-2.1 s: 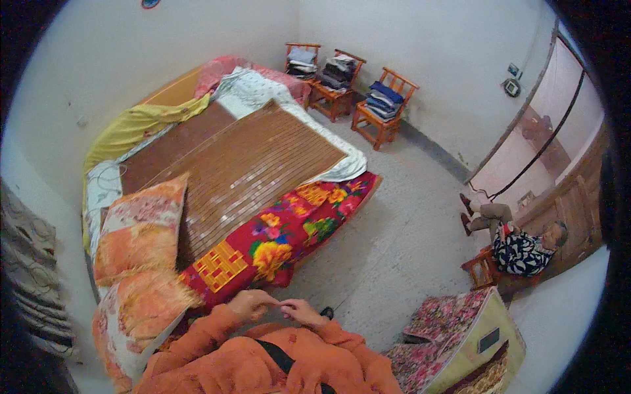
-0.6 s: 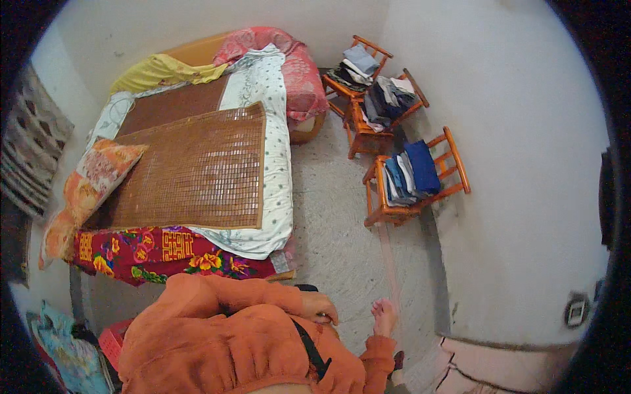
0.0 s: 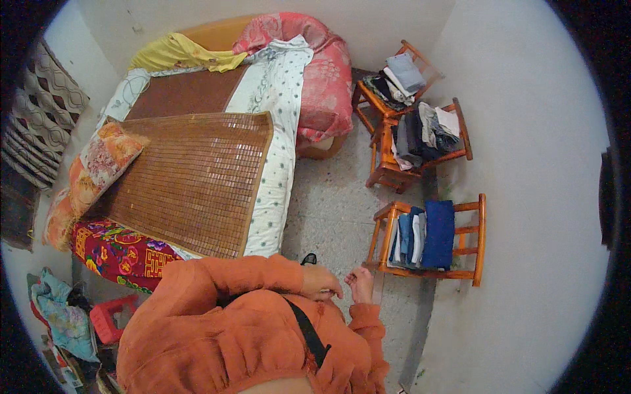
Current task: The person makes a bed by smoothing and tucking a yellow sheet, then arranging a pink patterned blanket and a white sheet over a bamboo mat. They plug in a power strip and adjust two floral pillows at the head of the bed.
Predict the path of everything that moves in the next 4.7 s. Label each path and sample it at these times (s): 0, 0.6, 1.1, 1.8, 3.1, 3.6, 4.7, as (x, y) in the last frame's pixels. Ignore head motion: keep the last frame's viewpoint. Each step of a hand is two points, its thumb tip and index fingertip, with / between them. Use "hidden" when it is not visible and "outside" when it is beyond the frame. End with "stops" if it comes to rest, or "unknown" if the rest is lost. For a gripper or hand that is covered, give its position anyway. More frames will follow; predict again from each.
left hand: (329, 299)/(339, 300) (365, 187)/(372, 186) (372, 151)/(376, 151) (356, 135)/(355, 136) (371, 105)/(370, 108) (362, 80)/(361, 82) (370, 62)/(370, 66)
right hand: (355, 270)/(355, 270) (368, 180)/(367, 180) (352, 150)/(351, 151) (342, 153)/(341, 154) (385, 139)/(387, 139) (366, 96)/(364, 95) (432, 74)/(437, 76)

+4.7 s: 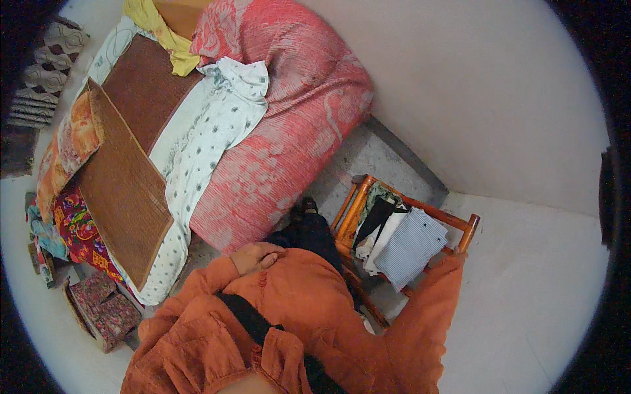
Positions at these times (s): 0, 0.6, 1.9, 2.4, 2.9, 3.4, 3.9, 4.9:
pink patterned blanket: (296, 108) (296, 108) (293, 78) (293, 80) (284, 99) (251, 123) (240, 122) (228, 115)
yellow floral sheet: (158, 30) (158, 30) (158, 30) (158, 30) (158, 30) (158, 30) (158, 30) (156, 16)
left hand: (275, 257)/(281, 252) (286, 224)/(295, 218) (313, 146)/(312, 137) (286, 114)/(278, 103) (264, 78)/(241, 74) (220, 156)/(206, 154) (237, 156)/(219, 147) (216, 47)/(216, 50)
right hand: (454, 243)/(457, 248) (421, 163)/(431, 157) (276, 25)/(277, 22) (274, 46)/(268, 31) (288, 102)/(273, 102) (291, 123)/(273, 117) (227, 64)/(226, 63) (217, 32)/(221, 34)

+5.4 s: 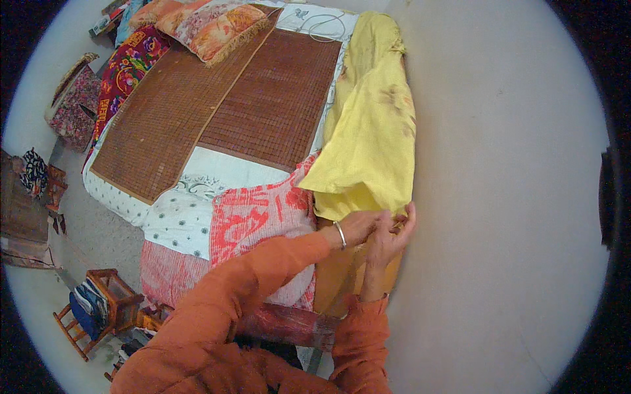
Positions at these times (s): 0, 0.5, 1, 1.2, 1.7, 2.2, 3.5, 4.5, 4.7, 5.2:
yellow floral sheet: (370, 128) (384, 136) (386, 152) (398, 157) (399, 157) (407, 158) (396, 159) (381, 153) (383, 158) (393, 162)
left hand: (374, 227)/(383, 220) (372, 255)/(382, 253) (363, 250)/(376, 241) (364, 252)/(374, 248) (361, 253)/(377, 246) (360, 255)/(378, 244) (360, 262)/(378, 251) (255, 304)/(271, 297) (264, 303)/(281, 296) (281, 302)/(301, 294)
right hand: (383, 214)/(405, 205) (395, 212)/(399, 202) (396, 255)/(400, 247) (387, 236)/(398, 221) (402, 238)/(398, 244) (418, 258)/(413, 251) (393, 232)/(401, 236) (399, 243)/(404, 251) (392, 250)/(400, 254) (393, 257)/(399, 260)

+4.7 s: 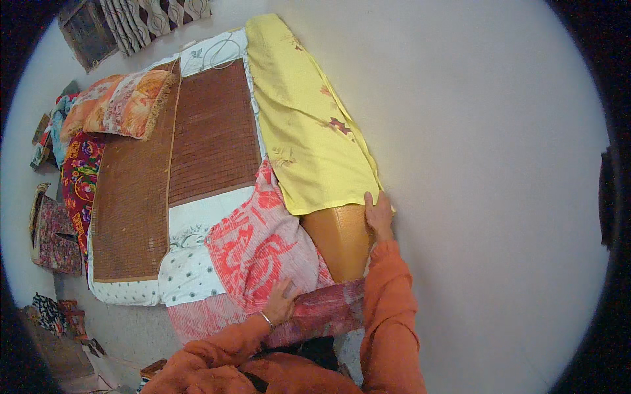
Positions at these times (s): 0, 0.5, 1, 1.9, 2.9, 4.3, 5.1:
yellow floral sheet: (308, 123) (314, 121) (309, 119) (323, 124) (336, 122) (324, 131) (330, 126)
left hand: (290, 303)/(300, 288) (303, 292)/(313, 274) (336, 220)/(340, 200) (366, 211)/(369, 200) (338, 181)/(338, 179) (302, 189)/(303, 182) (315, 192)/(319, 183)
right hand: (370, 194)/(381, 195) (375, 200)/(384, 200) (370, 201)/(380, 196) (381, 220)/(382, 219) (383, 215)/(383, 202) (375, 200)/(375, 196) (382, 231)/(385, 224)

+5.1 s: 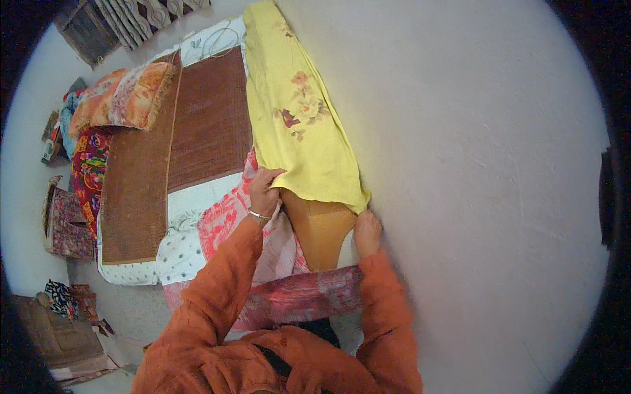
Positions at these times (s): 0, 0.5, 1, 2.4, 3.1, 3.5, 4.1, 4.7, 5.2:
yellow floral sheet: (298, 113) (299, 115) (292, 108) (288, 111) (287, 113) (290, 110) (285, 100) (276, 97) (275, 101)
left hand: (278, 181)/(281, 172) (287, 178)/(293, 169) (311, 193)/(321, 185) (335, 195)/(338, 191) (338, 192)/(337, 190) (345, 186)/(347, 179) (327, 183)/(325, 178) (343, 200)/(347, 189) (351, 203)/(360, 184)
right hand: (360, 221)/(362, 213) (362, 221)/(364, 216) (371, 245)/(372, 243) (362, 219)/(368, 212) (357, 210)/(363, 196) (355, 206)/(360, 202) (350, 183)/(353, 182) (326, 125)/(326, 122) (325, 109)/(329, 109)

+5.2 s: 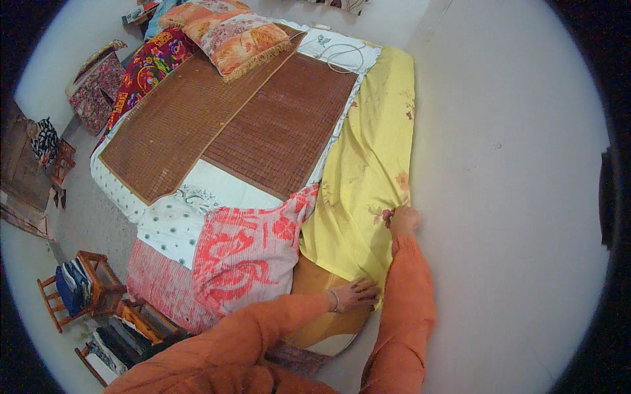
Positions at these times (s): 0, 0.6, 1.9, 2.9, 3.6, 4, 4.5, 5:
yellow floral sheet: (365, 172) (368, 171) (362, 174) (376, 186) (372, 187) (378, 175) (370, 173) (367, 171)
left hand: (356, 307)/(375, 299) (352, 311)/(372, 305) (349, 310)/(364, 300) (352, 282)/(359, 271) (357, 288)/(365, 271) (356, 292)/(366, 277) stops
right hand: (398, 215)/(401, 218) (398, 180)/(404, 182) (390, 195)/(398, 207) (379, 277)/(387, 276) (379, 276)/(386, 276) (397, 207)/(403, 202) (412, 157)/(416, 153) (402, 151)/(412, 151)

